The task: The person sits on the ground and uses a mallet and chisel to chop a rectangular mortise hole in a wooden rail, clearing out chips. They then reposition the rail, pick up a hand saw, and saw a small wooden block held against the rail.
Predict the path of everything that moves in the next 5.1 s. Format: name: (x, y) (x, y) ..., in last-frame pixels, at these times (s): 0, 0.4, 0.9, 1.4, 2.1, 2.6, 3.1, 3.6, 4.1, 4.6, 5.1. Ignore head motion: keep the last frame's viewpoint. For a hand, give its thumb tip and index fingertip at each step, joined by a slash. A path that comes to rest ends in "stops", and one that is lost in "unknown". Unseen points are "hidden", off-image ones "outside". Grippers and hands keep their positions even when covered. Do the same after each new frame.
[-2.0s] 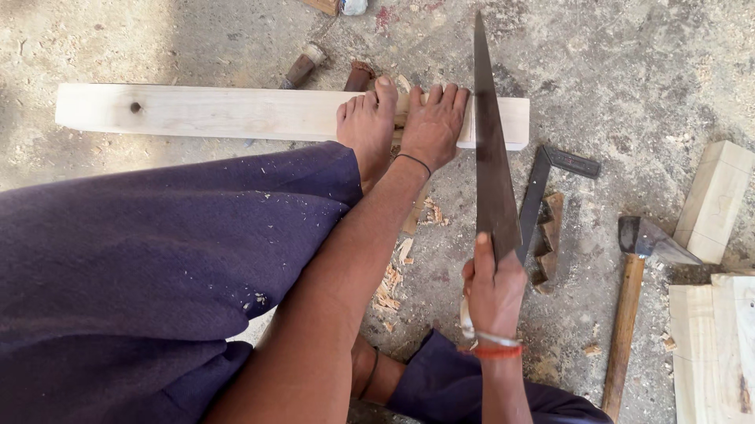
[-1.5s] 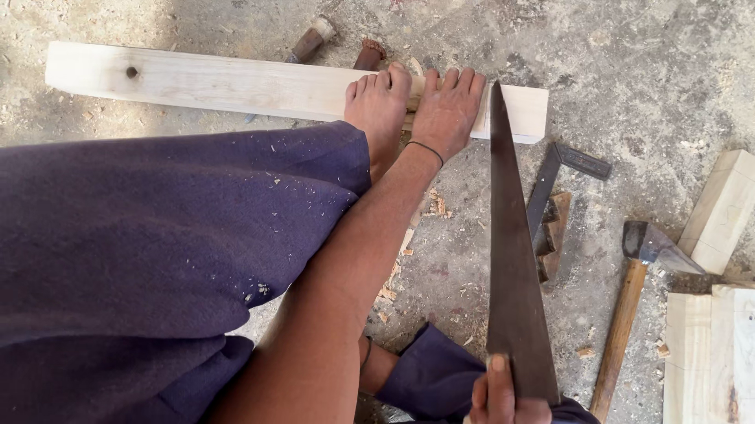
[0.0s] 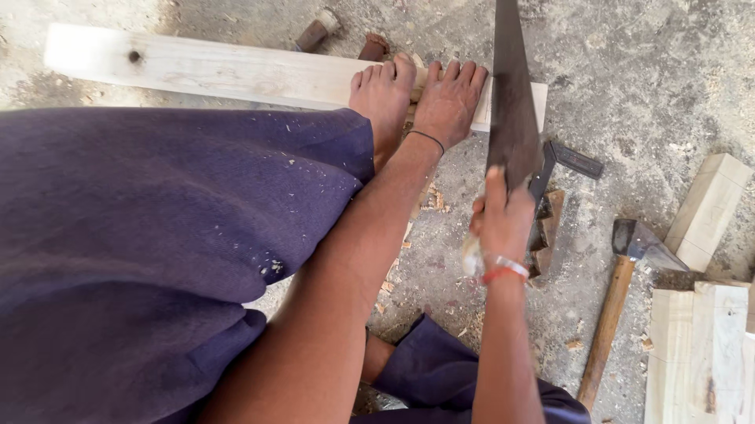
hand saw: (512, 112) (510, 170) (502, 249) (501, 253) (498, 227) (509, 104) (506, 142) (507, 207) (503, 264) (500, 250) (496, 196)
right hand: (491, 183)/(481, 210) (491, 252)/(481, 273) (484, 317)/(476, 318) (481, 329)/(475, 331) (477, 318)/(470, 327) (487, 183)/(476, 214) (488, 224)/(478, 244) (490, 285)/(487, 293) (483, 325)/(473, 334) (480, 323)/(469, 328) (475, 260)/(463, 285)

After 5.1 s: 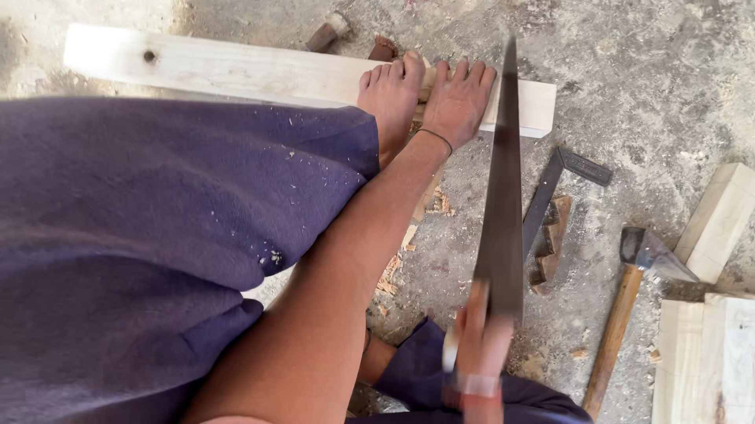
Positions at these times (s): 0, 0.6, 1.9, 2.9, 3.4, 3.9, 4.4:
hand saw: (503, 200) (513, 162) (521, 224) (508, 235) (506, 266) (503, 217) (506, 141)
left hand: (466, 103)/(483, 76) (472, 121)/(486, 77) (470, 121)/(485, 66) (463, 99)/(481, 65) stops
right hand: (479, 264)/(467, 289) (493, 241)/(484, 264) (499, 316)/(483, 327) (489, 317)/(483, 324) (499, 335)/(501, 328) (481, 294)/(471, 311) (485, 215)/(476, 237)

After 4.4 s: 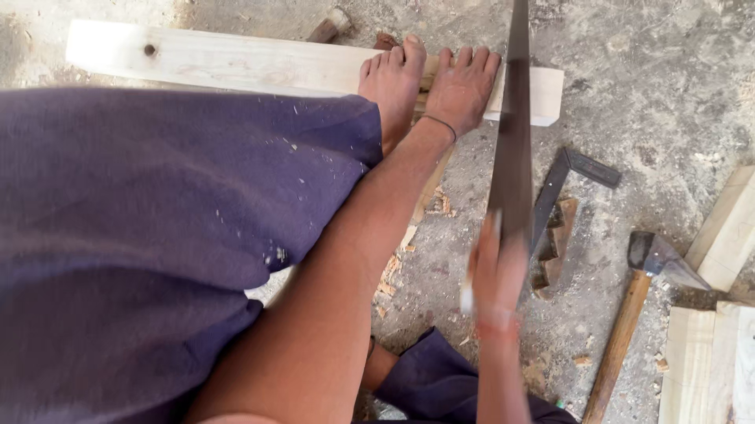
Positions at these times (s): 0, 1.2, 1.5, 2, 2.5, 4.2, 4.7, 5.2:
hand saw: (512, 141) (519, 131) (520, 111) (497, 287) (520, 202) (525, 218) (517, 269) (511, 225)
right hand: (489, 217)/(480, 239) (499, 212)/(491, 221) (497, 187)/(488, 209) (491, 336)/(479, 340) (501, 294)/(484, 321) (507, 297)/(494, 314) (491, 333)/(483, 357) (488, 322)/(496, 299)

